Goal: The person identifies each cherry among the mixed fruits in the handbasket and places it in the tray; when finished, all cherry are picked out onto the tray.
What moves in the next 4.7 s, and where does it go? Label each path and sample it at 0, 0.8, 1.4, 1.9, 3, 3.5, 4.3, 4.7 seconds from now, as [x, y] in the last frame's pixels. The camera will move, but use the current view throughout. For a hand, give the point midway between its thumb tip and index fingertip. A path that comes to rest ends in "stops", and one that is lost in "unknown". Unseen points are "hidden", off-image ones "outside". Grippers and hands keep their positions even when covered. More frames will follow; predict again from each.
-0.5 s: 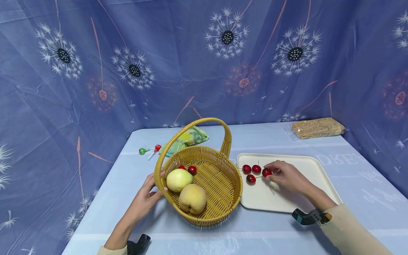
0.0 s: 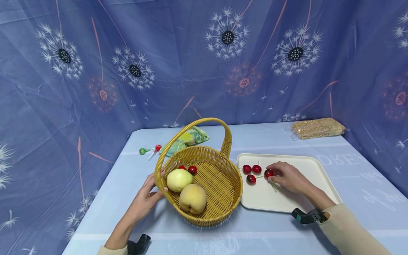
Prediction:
right hand: [270, 175] [262, 170] [235, 169] [213, 168] [193, 168] [190, 172] [193, 176] [194, 176]

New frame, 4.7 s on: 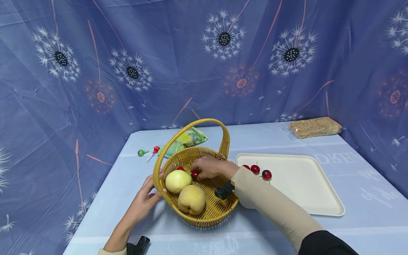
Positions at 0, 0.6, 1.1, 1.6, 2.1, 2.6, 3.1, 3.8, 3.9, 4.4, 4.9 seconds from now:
dark red cherry: [195, 174] [195, 168] [203, 167] [230, 165] [254, 163] [266, 160] [269, 163] stops
right hand: [193, 177] [193, 171] [202, 169] [229, 168] [255, 165] [267, 162] [270, 164] [267, 162] [265, 161] [245, 161] [219, 165]

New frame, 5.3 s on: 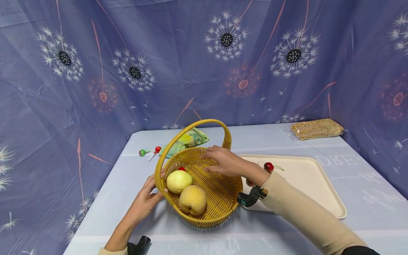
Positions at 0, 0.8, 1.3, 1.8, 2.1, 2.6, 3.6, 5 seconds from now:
dark red cherry: [182, 169] [182, 169] [182, 169] [182, 169] [183, 169] [192, 171] [195, 163] [258, 177]
right hand: [201, 166] [185, 168] [184, 170] [182, 172] [182, 173] [188, 176] [190, 168] [256, 180]

